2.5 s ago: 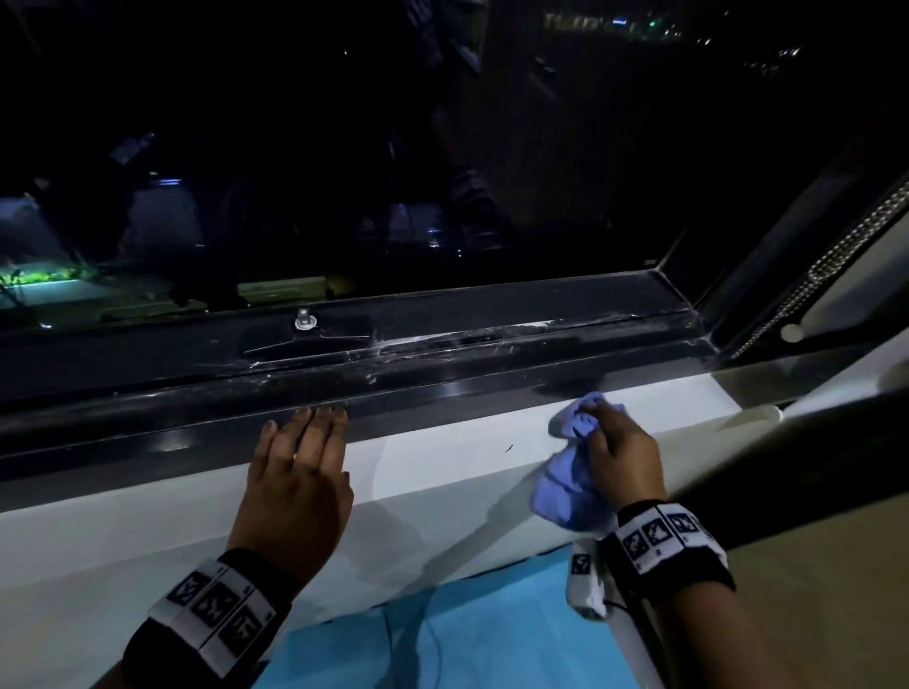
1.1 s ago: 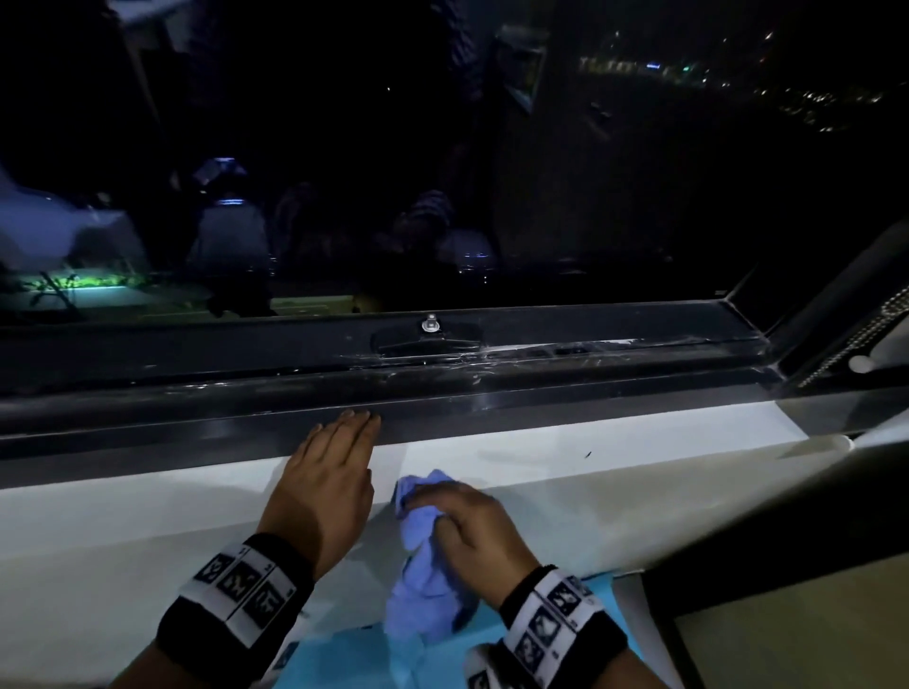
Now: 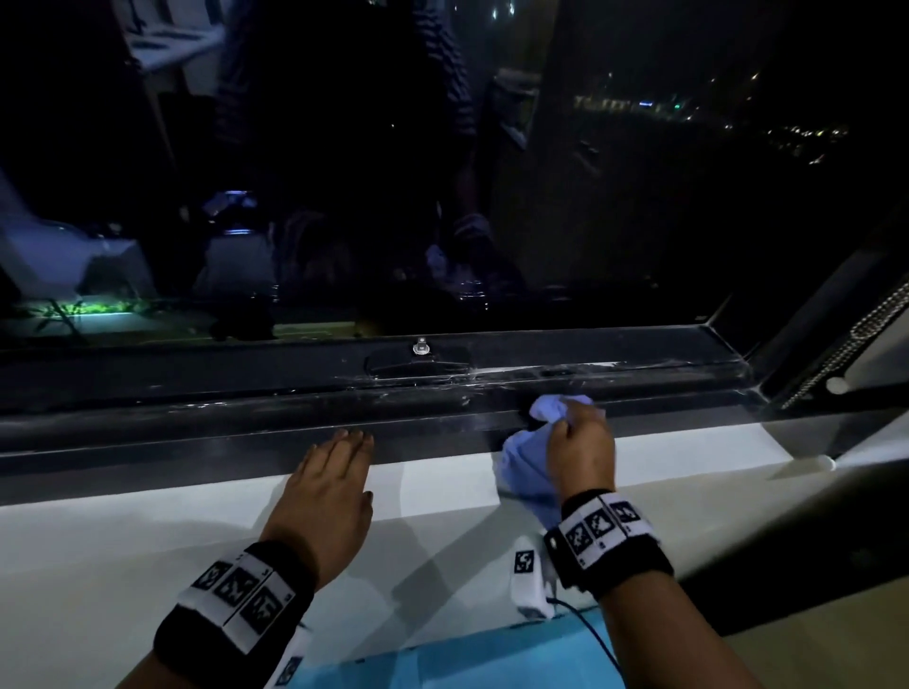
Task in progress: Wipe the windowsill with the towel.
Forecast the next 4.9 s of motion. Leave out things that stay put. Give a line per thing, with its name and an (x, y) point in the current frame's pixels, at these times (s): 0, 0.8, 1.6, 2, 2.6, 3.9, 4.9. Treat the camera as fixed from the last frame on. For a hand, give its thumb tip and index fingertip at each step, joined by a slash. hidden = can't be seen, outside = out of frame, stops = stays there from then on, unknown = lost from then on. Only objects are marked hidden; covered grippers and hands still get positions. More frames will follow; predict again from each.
blue towel: (535, 455) (484, 384) (552, 383) (542, 382) (577, 362) (593, 340) (678, 327)
left hand: (361, 505)/(361, 451) (392, 408)/(399, 357) (402, 408)/(398, 361) (436, 386)/(413, 354) (566, 337)/(563, 340) (547, 357)/(550, 338) (545, 363)/(543, 352)
right hand: (563, 418)/(555, 414) (446, 356)/(444, 344) (524, 355)/(521, 345) (511, 346)/(501, 354) (604, 335)/(596, 322) (594, 363)/(597, 338) (670, 348)/(666, 346)

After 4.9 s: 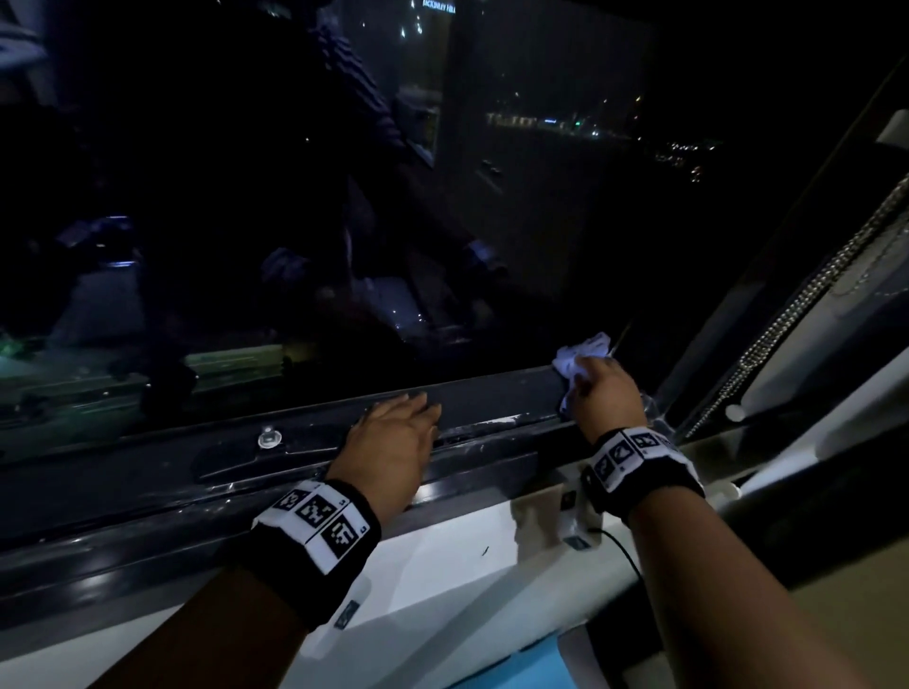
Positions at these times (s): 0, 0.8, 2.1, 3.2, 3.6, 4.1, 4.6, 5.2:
blue towel: (579, 365) (574, 365) (596, 363) (490, 399) (359, 426) (371, 437) (382, 417) (362, 436)
left hand: (436, 429)/(438, 408) (435, 428)/(439, 405) (433, 427)/(438, 402) (261, 484)/(258, 440) (267, 487)/(258, 436) stops
right hand: (573, 390)/(570, 386) (555, 394)/(562, 385) (574, 396)/(582, 375) (489, 420)/(488, 399) (368, 449)/(357, 426) (393, 458)/(371, 439) (395, 447)/(377, 416) (388, 461)/(359, 447)

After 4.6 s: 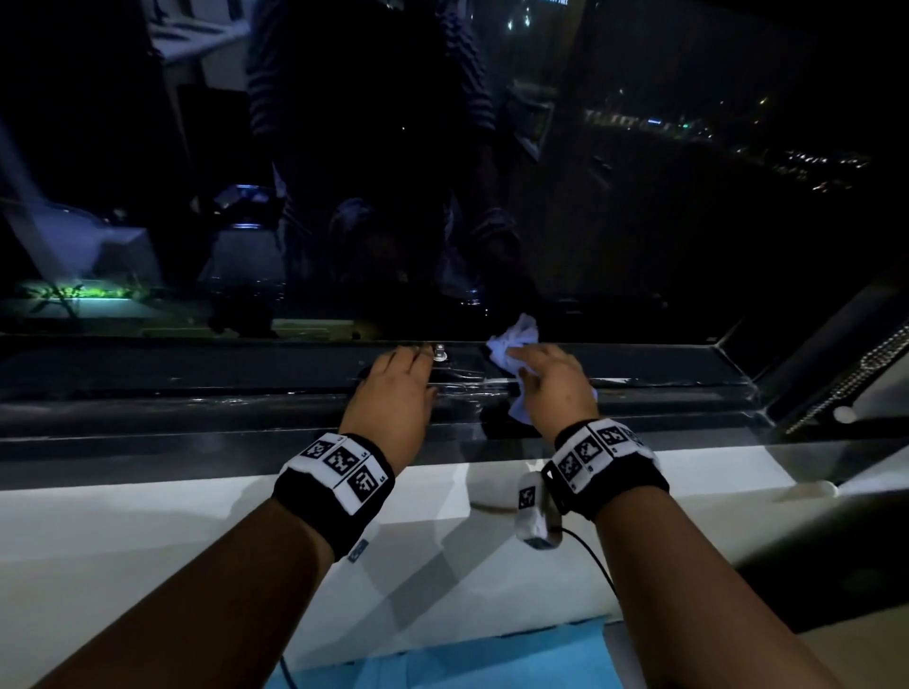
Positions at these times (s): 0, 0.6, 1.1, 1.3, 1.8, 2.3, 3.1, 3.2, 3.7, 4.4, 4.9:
blue towel: (516, 358) (502, 368) (507, 372) (546, 367) (500, 353) (481, 349) (428, 403) (379, 408) (227, 366) (186, 361) (205, 368)
left hand: (432, 389)/(426, 353) (430, 390)/(425, 349) (433, 389)/(426, 349) (430, 390)/(424, 350) (431, 389)/(427, 346) (304, 408)/(294, 382) (291, 409)/(291, 388) (283, 408)/(287, 386) (153, 432)/(154, 412) (118, 453)/(168, 405) (122, 457)/(163, 403)
right hand: (524, 384)/(511, 357) (520, 391)/(498, 377) (516, 414)/(503, 384) (555, 412)/(548, 373) (514, 396)/(499, 362) (484, 361)/(470, 342) (436, 418)/(413, 396) (399, 430)/(379, 406) (228, 406)/(232, 353) (197, 417)/(193, 363) (225, 439)/(212, 382)

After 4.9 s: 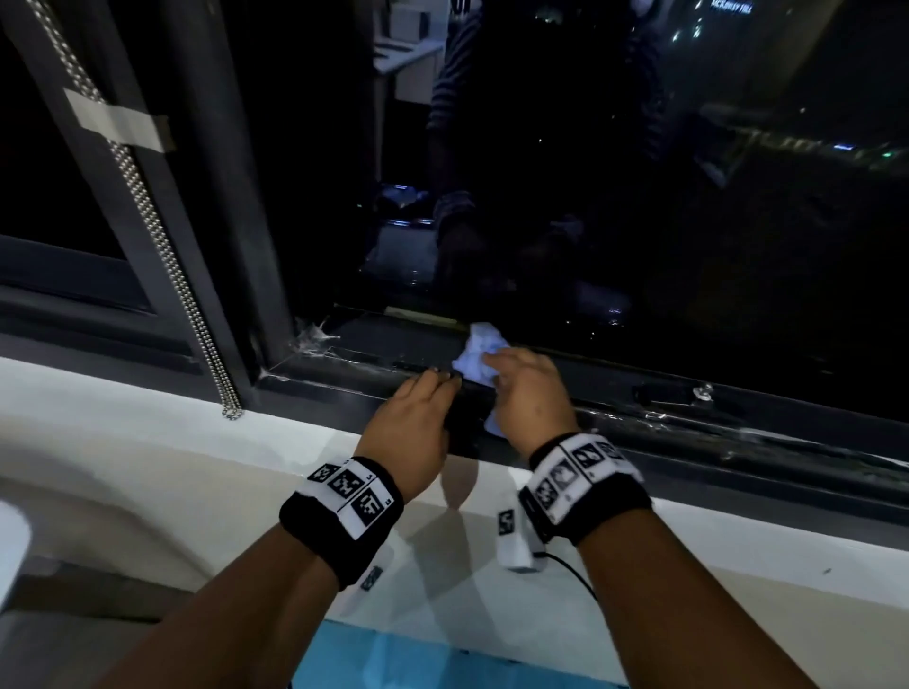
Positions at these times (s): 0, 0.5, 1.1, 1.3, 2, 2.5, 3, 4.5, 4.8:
blue towel: (483, 362) (567, 393) (544, 390) (450, 367) (373, 354) (486, 360) (344, 337) (369, 332) (358, 327)
left hand: (435, 426)/(455, 386) (436, 424)/(452, 381) (434, 419)/(455, 376) (403, 404)/(421, 371) (301, 406)/(309, 361) (294, 406)/(298, 347) (285, 416)/(292, 363) (303, 418)/(314, 361) (301, 413)/(315, 361)
right hand: (494, 428)/(482, 374) (592, 442)/(577, 396) (568, 415)/(547, 388) (474, 399)/(452, 371) (387, 382)/(374, 363) (485, 389)/(484, 368) (360, 347)/(350, 328) (374, 353)/(370, 324) (370, 364)/(353, 319)

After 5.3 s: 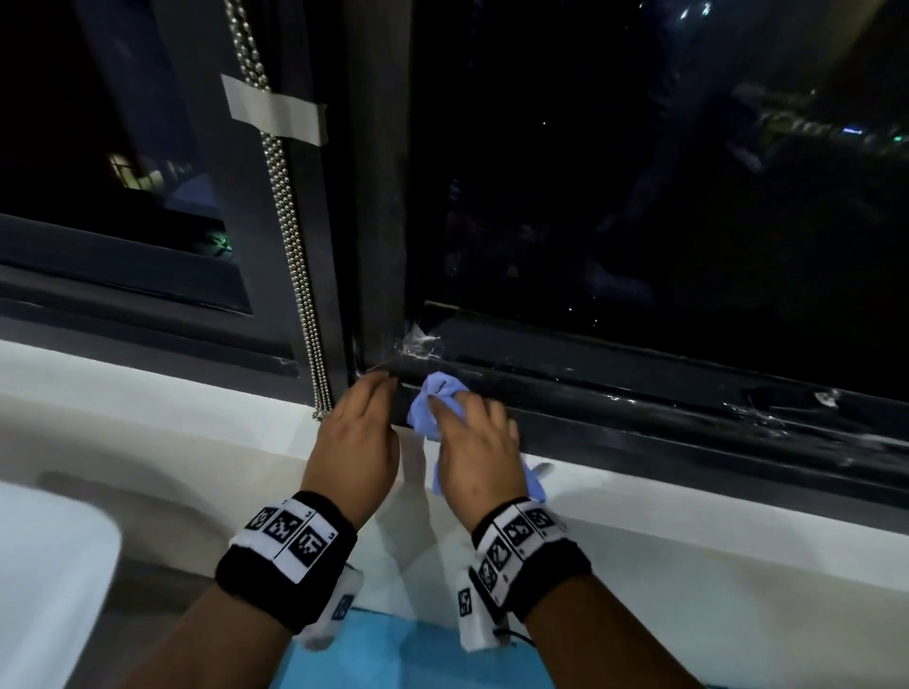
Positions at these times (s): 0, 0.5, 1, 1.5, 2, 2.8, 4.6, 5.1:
blue towel: (443, 415) (452, 426) (540, 439) (512, 440) (638, 465) (817, 502) outside (893, 528)
left hand: (379, 431)/(393, 384) (347, 456)/(357, 418) (364, 449)/(374, 407) (446, 447)/(462, 409) (546, 472)/(563, 434) (764, 508)/(765, 470) (801, 521)/(790, 477) (813, 526)/(789, 479)
right hand: (452, 447)/(432, 398) (423, 414)/(427, 398) (536, 446)/(536, 420) (536, 447)/(522, 418) (656, 470)/(653, 439) (829, 498)/(834, 480) outside outside

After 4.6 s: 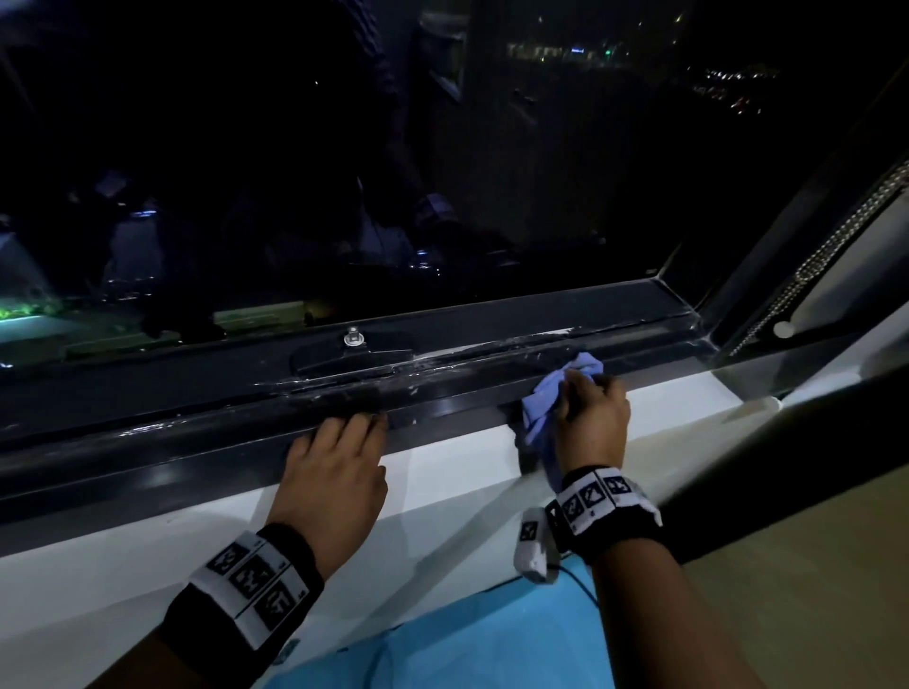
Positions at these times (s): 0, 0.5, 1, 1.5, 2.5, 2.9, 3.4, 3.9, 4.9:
blue towel: (554, 405) (475, 432) (470, 455) (263, 521) outside outside outside outside outside
left hand: (378, 473)/(376, 425) (384, 474)/(375, 428) (364, 477)/(374, 425) (207, 567)/(220, 525) outside outside outside outside outside
right hand: (568, 392)/(563, 376) (495, 415)/(497, 410) (479, 462)/(491, 438) (259, 549)/(267, 504) outside outside outside outside (2, 585)/outside

